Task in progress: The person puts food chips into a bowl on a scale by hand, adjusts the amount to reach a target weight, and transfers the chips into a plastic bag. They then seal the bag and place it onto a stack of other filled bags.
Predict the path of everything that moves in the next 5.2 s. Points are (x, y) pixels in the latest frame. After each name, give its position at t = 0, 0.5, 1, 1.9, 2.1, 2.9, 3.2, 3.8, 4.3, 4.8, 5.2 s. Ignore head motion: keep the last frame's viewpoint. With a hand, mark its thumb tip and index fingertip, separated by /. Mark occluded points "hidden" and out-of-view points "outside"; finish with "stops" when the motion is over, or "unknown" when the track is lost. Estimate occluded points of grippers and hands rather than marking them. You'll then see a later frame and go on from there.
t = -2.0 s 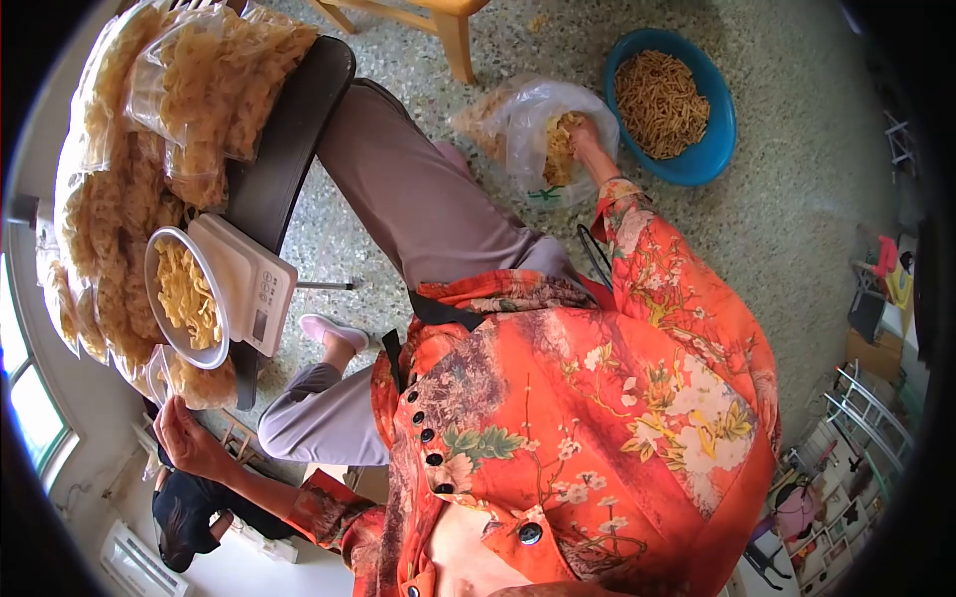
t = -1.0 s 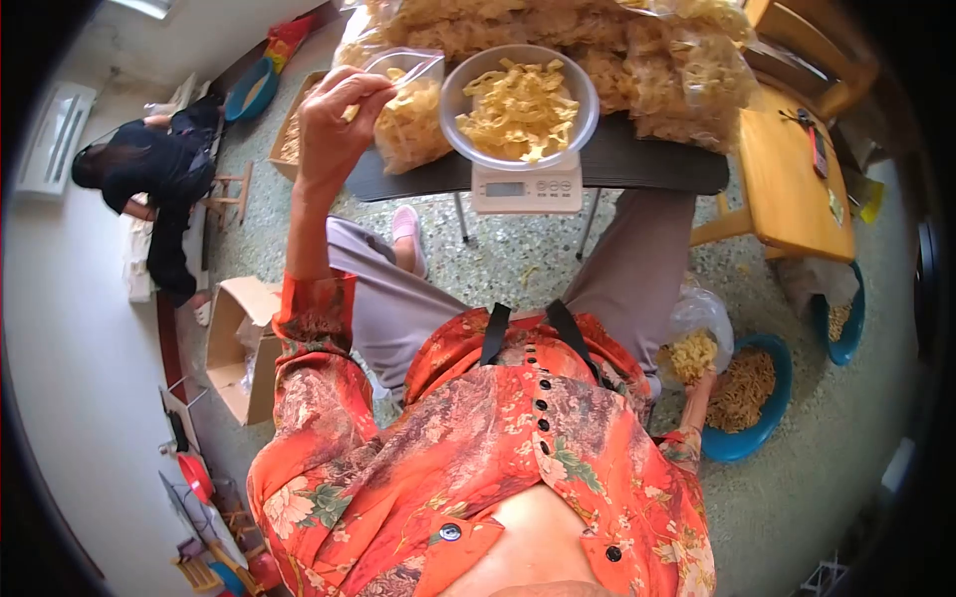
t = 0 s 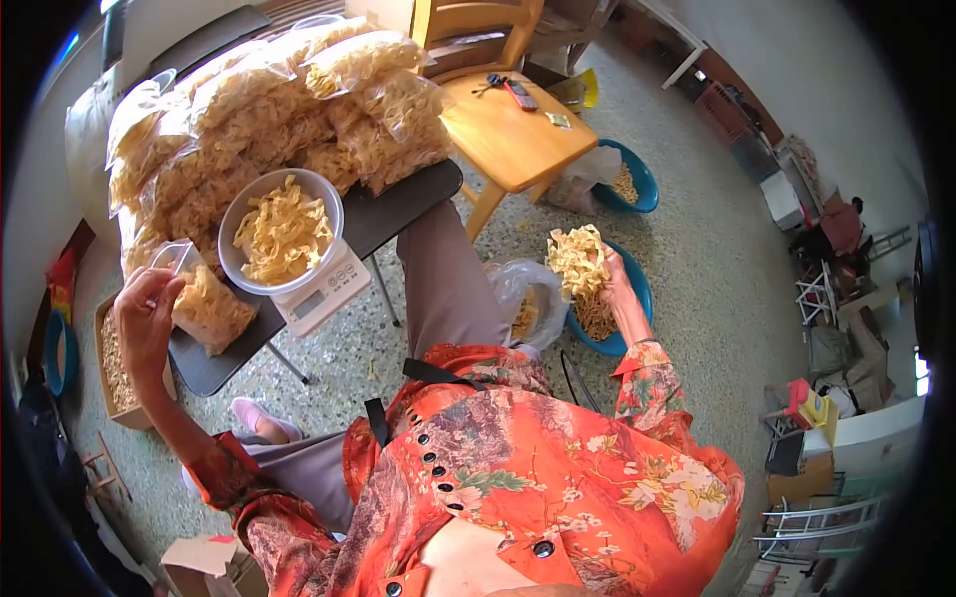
small zip bag of chips: (203, 301) (195, 309) (186, 332) (211, 365) (224, 361) (234, 349) (234, 353) (236, 354) (230, 350) stops
large handful of yellow chips: (578, 260) (483, 135) (289, 160) (249, 205) (262, 202) (264, 220) (263, 216) (271, 222) stops
left hand: (177, 282)/(170, 281) (167, 292)/(161, 294) (166, 303)/(161, 298) (212, 283)/(194, 246) (241, 294)/(231, 264) (240, 281)/(239, 268) (238, 282)/(237, 267) (238, 286)/(235, 275) (237, 286)/(233, 274) (236, 290)/(235, 278) (233, 291)/(231, 282)
right hand: (587, 252)/(581, 240) (509, 134)/(485, 105) (298, 141)/(274, 129) (236, 193)/(230, 183) (258, 199)/(250, 178) (274, 221)/(249, 195) (259, 217)/(243, 184) (253, 212)/(241, 159) (243, 180)/(264, 166) (265, 126)/(279, 139) (258, 151)/(300, 147)

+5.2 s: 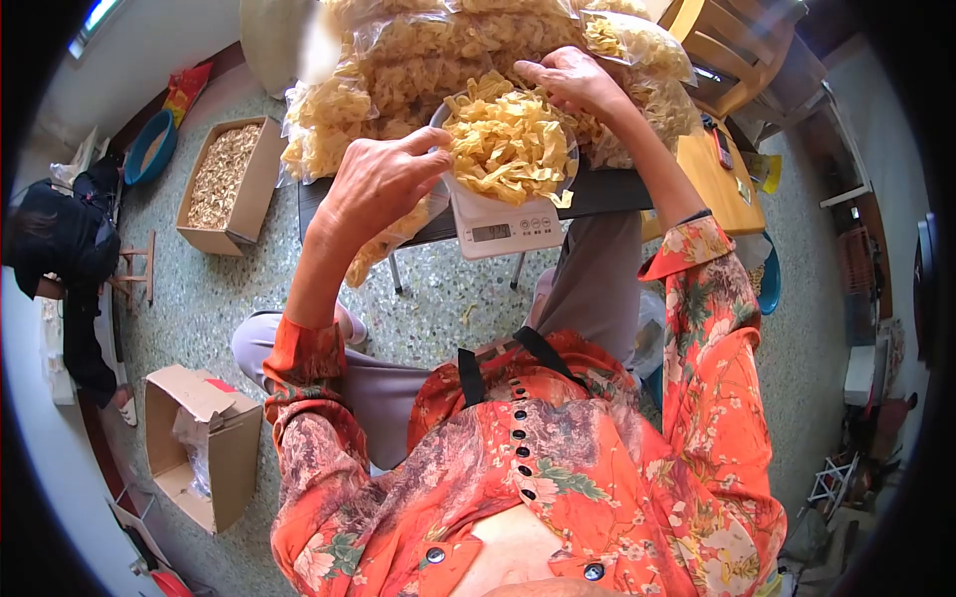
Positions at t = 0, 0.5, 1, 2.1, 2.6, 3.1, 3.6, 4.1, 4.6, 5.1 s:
small zip bag of chips: (391, 234) (389, 232) (390, 230) (386, 227) (392, 230) (390, 229) (390, 226) (389, 223) (379, 230) (402, 265)
small clump of yellow chips: hidden (512, 65) (550, 47) (633, 125) (556, 141) (565, 123) (573, 83) (697, 199) (680, 349) hidden
left hand: (435, 177)/(439, 169) (430, 171)/(436, 158) (431, 169)/(437, 155) (430, 170)/(432, 155) (435, 173)/(441, 163) (436, 173)/(443, 163) (437, 173)/(440, 163) (420, 162)/(422, 153) (368, 180)/(369, 172) (385, 234)/(384, 228)
right hand: (513, 69)/(549, 89) (507, 76)/(509, 84) (549, 23)/(538, 22) (590, 188)/(578, 121) (526, 166)/(538, 108) (537, 128)/(551, 116) (564, 71)/(578, 56) (715, 192)/(718, 175) (678, 343)/(682, 345) (661, 317)/(660, 314)

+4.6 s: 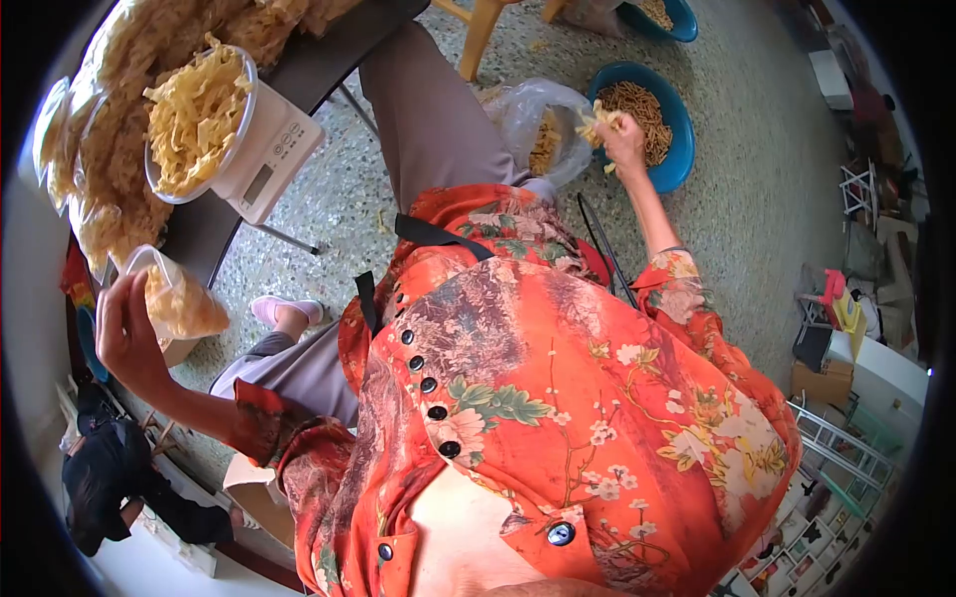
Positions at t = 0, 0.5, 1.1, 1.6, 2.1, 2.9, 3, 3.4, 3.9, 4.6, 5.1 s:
small zip bag of chips: (179, 298) (197, 323) (185, 346) (166, 328) (124, 314) (134, 341) (143, 344) (144, 360) (145, 381) hidden hidden
left hand: (139, 282)/(134, 277) (167, 317)/(162, 315) (159, 322)/(144, 335) (124, 342)/(91, 337) (112, 354)/(85, 346) (99, 356)/(88, 361) (104, 364)/(95, 369) (132, 384)/(110, 387) (129, 393)/(116, 392) unknown
right hand: (591, 120)/(599, 119) (558, 101)/(557, 98) (231, 302)/(190, 242) (217, 335)/(181, 284) (174, 319)/(152, 272) (147, 348)/(114, 294) (153, 347)/(126, 298) (158, 375)/(134, 322) (134, 363)/(123, 330) (149, 350)/(99, 271) unknown

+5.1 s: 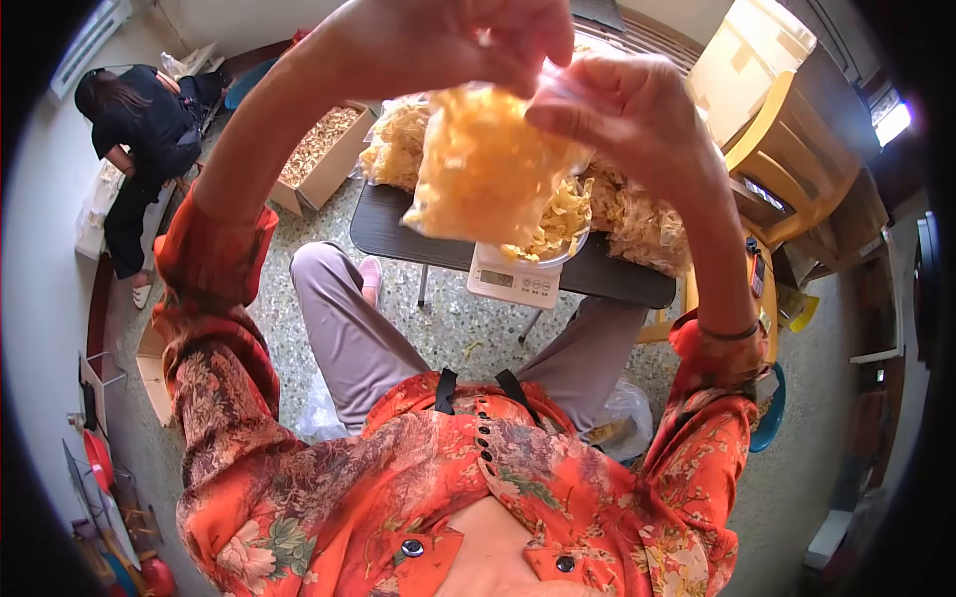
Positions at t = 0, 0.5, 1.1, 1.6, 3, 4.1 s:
small zip bag of chips: (490, 161) outside (313, 17) (319, 40) (327, 66) (327, 76)
filled bag of chips: (484, 26) (484, 26) (484, 26) (484, 26) outside (483, 15)
left hand: (522, 84)/(542, 57) outside (274, 29)/(296, 14) (268, 60)/(301, 36) (284, 91)/(305, 75) (284, 103)/(306, 84)
right hand: (531, 120)/(548, 102) outside outside outside outside outside

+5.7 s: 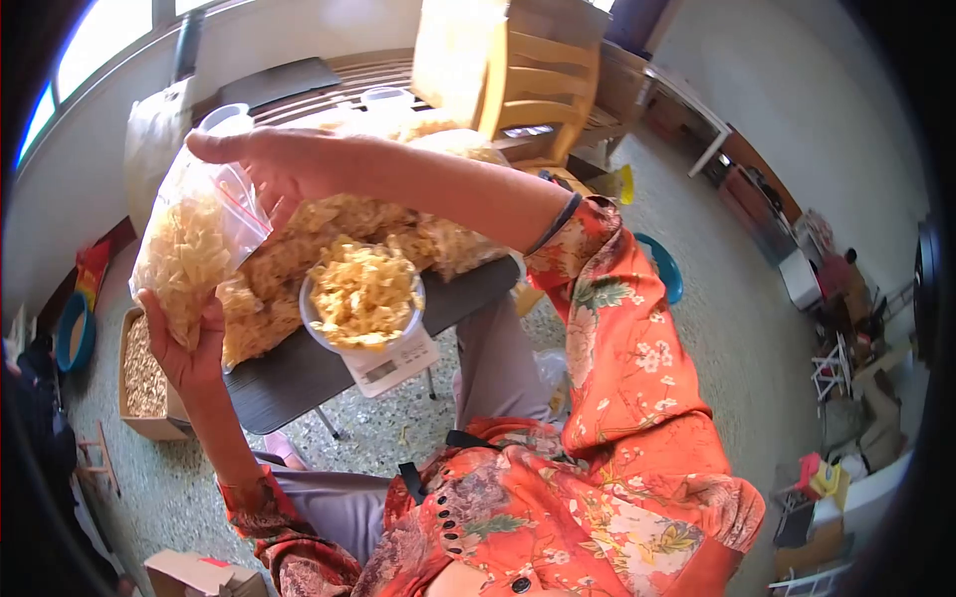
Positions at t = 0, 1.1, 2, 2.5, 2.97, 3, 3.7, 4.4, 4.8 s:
small zip bag of chips: (191, 242) hidden (289, 107) (282, 132) (269, 144) stops
filled bag of chips: hidden (237, 166) (234, 153) (237, 152) (230, 157) (230, 157) (232, 155) (233, 149) (236, 146)

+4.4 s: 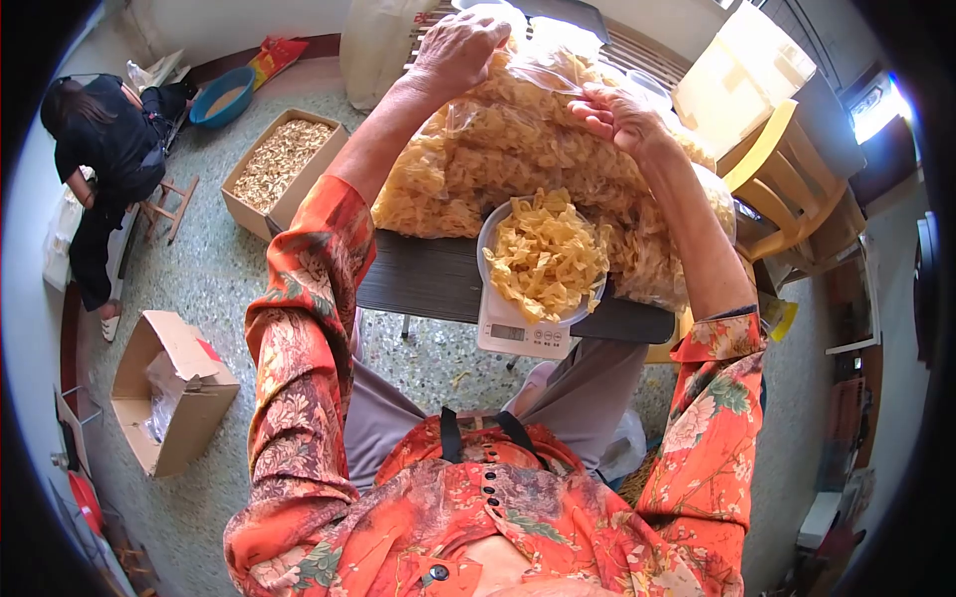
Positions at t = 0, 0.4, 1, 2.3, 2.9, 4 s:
left hand: (491, 44)/(499, 39) (490, 49)/(503, 40) (516, 62)/(525, 40) (496, 239)/(493, 217) (441, 440)/(440, 437) (525, 461)/(520, 441)
right hand: (584, 83)/(576, 93) (587, 81)/(579, 90) (639, 46)/(623, 64) (675, 271)/(666, 264) (514, 384)/(510, 380) (490, 409)/(494, 412)

